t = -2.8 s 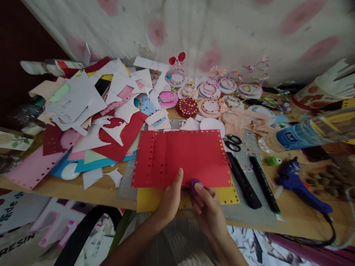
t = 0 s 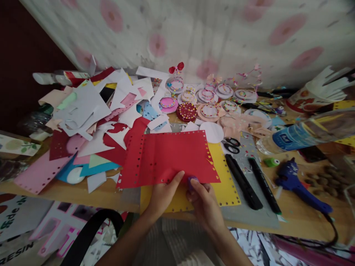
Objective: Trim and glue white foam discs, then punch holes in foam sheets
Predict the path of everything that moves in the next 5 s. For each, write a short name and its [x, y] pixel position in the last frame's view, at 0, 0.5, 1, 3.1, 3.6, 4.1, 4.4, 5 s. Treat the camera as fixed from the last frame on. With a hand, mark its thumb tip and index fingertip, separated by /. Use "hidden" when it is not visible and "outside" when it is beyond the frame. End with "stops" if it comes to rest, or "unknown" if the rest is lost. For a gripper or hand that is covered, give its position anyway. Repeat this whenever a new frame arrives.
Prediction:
small purple craft punch: [192, 183] [192, 182] [190, 179] [200, 182] [202, 181] [203, 183] stops
left hand: [183, 171]/[180, 168] [183, 171]/[179, 168] [200, 175]/[198, 183] [192, 169]/[201, 180] [189, 171]/[197, 174] [195, 170]/[205, 184] [191, 173]/[198, 178] [196, 180]/[195, 171]
right hand: [192, 179]/[195, 187] [193, 178]/[199, 187] [192, 180]/[196, 186] [203, 179]/[208, 192] [205, 178]/[209, 190] [206, 179]/[214, 196] [207, 181]/[210, 190] [204, 183]/[210, 191]

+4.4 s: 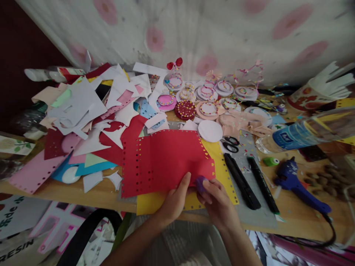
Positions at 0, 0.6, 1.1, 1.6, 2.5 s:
left hand: [188, 173]/[196, 178] [193, 180]/[193, 171] [205, 184]/[207, 194] [187, 170]/[190, 170] [203, 178]/[204, 185]
right hand: [204, 182]/[207, 191] [201, 184]/[208, 192] [199, 183]/[203, 191] [197, 183]/[195, 184] [203, 182]/[203, 186]

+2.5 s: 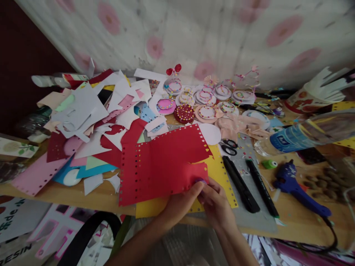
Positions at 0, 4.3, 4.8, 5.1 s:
left hand: [201, 181]/[202, 187] [107, 169]/[112, 165] [146, 170]/[145, 165] [140, 178]/[131, 171]

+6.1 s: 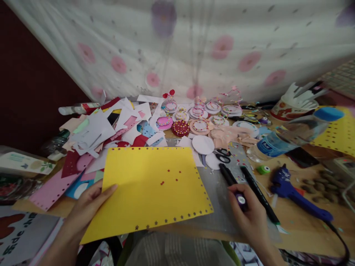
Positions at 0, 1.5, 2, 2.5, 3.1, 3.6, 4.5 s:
small purple craft punch: [241, 199] [221, 182] [222, 183] [221, 179] [220, 186] [229, 180] [212, 180]
yellow perforated foam sheet: hidden [169, 187] [171, 187] [171, 187] [171, 187] [176, 190] [175, 191]
right hand: [230, 193]/[229, 191] [225, 190]/[221, 182] [224, 194]/[224, 184] [222, 192]/[222, 178] [219, 192]/[222, 181] [229, 189]/[231, 177] [210, 187]/[212, 176]

